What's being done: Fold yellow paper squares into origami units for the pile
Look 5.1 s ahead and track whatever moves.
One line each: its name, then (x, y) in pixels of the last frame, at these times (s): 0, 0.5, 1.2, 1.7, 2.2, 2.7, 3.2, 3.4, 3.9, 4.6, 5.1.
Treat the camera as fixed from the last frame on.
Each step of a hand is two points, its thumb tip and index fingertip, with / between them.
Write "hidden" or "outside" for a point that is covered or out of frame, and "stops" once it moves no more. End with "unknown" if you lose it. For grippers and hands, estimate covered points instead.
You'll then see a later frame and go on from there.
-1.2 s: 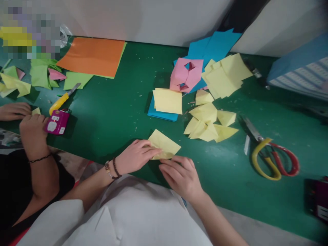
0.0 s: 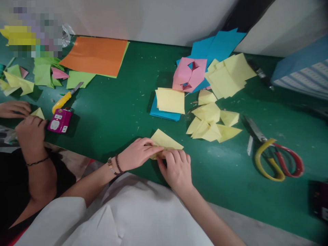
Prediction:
left hand: (153, 153)/(163, 148) (155, 156)/(163, 150) (157, 159)/(162, 158) (154, 155)/(157, 159) (154, 162)/(157, 157) (153, 164)/(158, 157) (153, 166)/(158, 158) (154, 167)/(161, 157) (153, 170)/(161, 160) (155, 170)/(162, 155) (153, 169)/(161, 159)
right hand: (160, 155)/(162, 157) (166, 167)/(164, 169) (177, 168)/(173, 165) (187, 156)/(180, 150) (183, 153)/(175, 151) (172, 155)/(169, 155) (170, 150)/(168, 148) stops

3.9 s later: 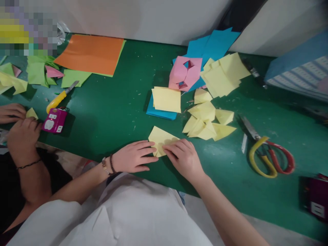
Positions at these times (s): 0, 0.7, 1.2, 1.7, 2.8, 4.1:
right hand: (166, 149)/(163, 149) (166, 148)/(164, 148) (166, 148)/(164, 148) (166, 147)/(164, 147) (176, 166)/(175, 158) (185, 150)/(177, 143)

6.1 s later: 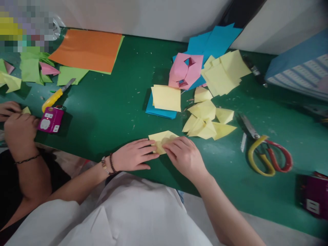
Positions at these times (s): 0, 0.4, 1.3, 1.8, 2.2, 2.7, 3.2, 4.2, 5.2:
left hand: (151, 168)/(159, 156) (150, 168)/(158, 155) (153, 169)/(160, 155) (152, 169)/(159, 155) (153, 170)/(160, 147) (152, 167)/(160, 151) (150, 168)/(155, 154) (152, 170)/(161, 157) (153, 171)/(158, 157)
right hand: (166, 147)/(164, 147) (166, 147)/(164, 147) (165, 171)/(161, 163) (182, 159)/(183, 157) (161, 154)/(160, 158) (188, 147)/(183, 139) (177, 156)/(171, 156) (168, 146)/(165, 142) (169, 147)/(165, 141)

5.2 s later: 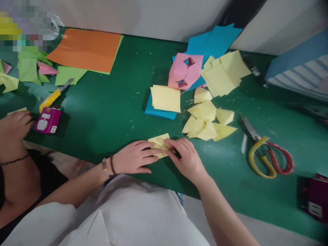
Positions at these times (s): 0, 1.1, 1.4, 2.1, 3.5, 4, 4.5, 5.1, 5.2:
yellow origami paper square: (160, 145) (162, 146) (162, 145) (162, 145) (162, 145) (161, 147) (158, 152) (154, 151) (155, 151)
left hand: (152, 173)/(157, 159) (152, 173)/(161, 158) (152, 174)/(160, 158) (155, 174)/(162, 151) (153, 174)/(161, 159) (153, 173)/(154, 159) (153, 163)/(153, 151) (151, 164)/(150, 155) (149, 162)/(151, 155)
right hand: (169, 148)/(165, 142) (176, 165)/(171, 158) (178, 155)/(177, 154) (159, 159)/(158, 164) (178, 160)/(175, 154) (171, 148)/(167, 142) (170, 158)/(165, 153) (169, 154)/(166, 145) (168, 151)/(163, 140)

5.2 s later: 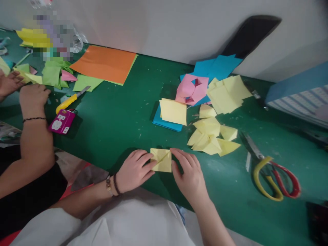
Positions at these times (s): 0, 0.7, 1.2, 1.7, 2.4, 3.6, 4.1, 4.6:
yellow origami paper square: (161, 160) (161, 167) (163, 161) (162, 162) (162, 161) stops
left hand: (154, 171)/(156, 164) (155, 178)/(160, 173) (155, 163)/(159, 164) (156, 168)/(159, 166) (158, 171)/(159, 169) (158, 171)/(158, 170) (158, 171)/(161, 167) (158, 171)/(158, 169)
right hand: (174, 161)/(169, 150) (170, 167)/(168, 163) (170, 166)/(168, 161) (167, 164)/(167, 168) (167, 163)/(168, 168) (174, 177)/(173, 177) (168, 192)/(167, 190) (183, 188)/(182, 188)

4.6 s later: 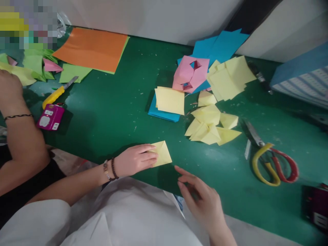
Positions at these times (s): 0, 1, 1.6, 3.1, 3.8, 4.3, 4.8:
yellow origami paper square: (161, 154) (160, 153) (159, 157) (158, 129) (162, 131) (166, 123) (172, 133)
left hand: (154, 163)/(155, 162) (153, 179)/(156, 161) (152, 183)/(156, 164) (164, 125)/(160, 125) (159, 115)/(157, 121) (160, 113)/(156, 120) (166, 121)/(163, 126)
right hand: (180, 179)/(179, 179) (159, 165)/(159, 170) (171, 158)/(174, 150) (165, 128)/(167, 129) (177, 121)/(175, 122) (179, 124)/(179, 118) (183, 120)/(184, 122)

